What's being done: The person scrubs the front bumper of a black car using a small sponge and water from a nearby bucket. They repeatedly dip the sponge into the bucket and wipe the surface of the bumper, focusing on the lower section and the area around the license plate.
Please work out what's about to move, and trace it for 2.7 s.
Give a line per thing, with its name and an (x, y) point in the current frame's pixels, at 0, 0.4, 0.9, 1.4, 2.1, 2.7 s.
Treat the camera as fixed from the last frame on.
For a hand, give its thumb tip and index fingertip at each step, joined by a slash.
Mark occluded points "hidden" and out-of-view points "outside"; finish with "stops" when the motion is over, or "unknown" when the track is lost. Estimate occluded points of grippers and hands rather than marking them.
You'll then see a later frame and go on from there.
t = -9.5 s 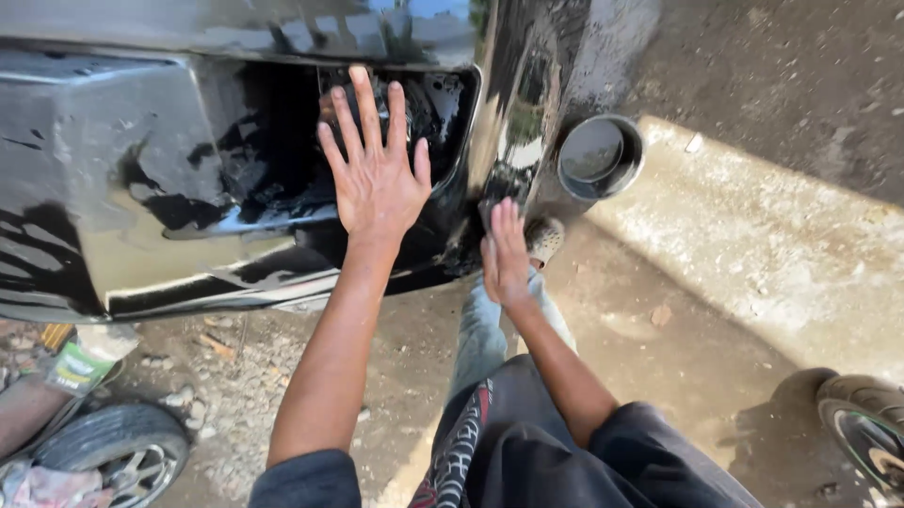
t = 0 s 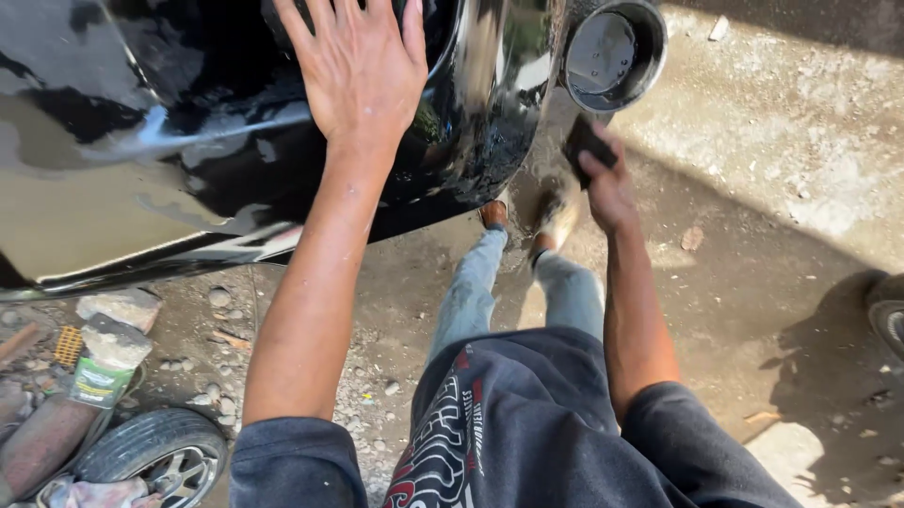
small dark gray sponge: (586, 147) (443, 143) hidden hidden (448, 146) hidden
right hand: (580, 163)/(590, 139) (419, 169)/(448, 111) (421, 115)/(442, 42) (439, 36)/outside (433, 146)/(460, 85) (468, 65)/(487, 2)

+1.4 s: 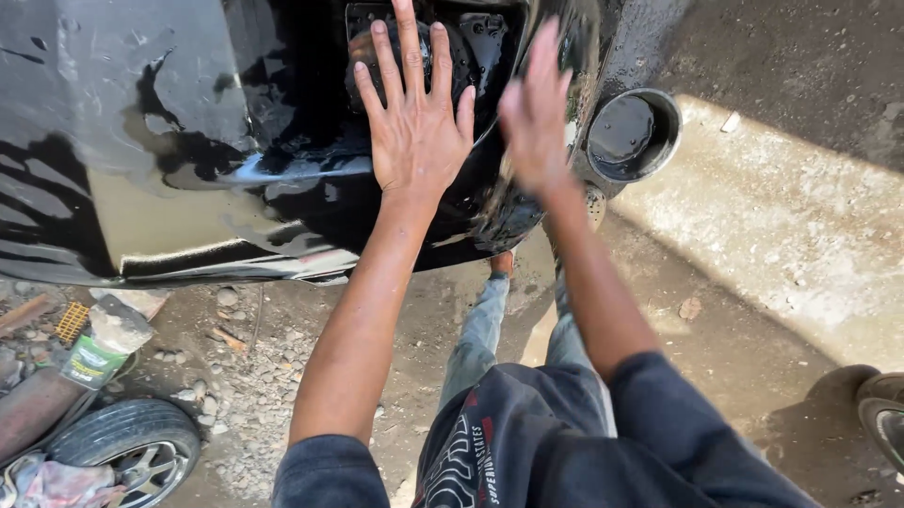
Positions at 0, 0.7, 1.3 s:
right hand: (504, 105)/(535, 47) (482, 195)/(516, 147) (522, 131)/(546, 81)

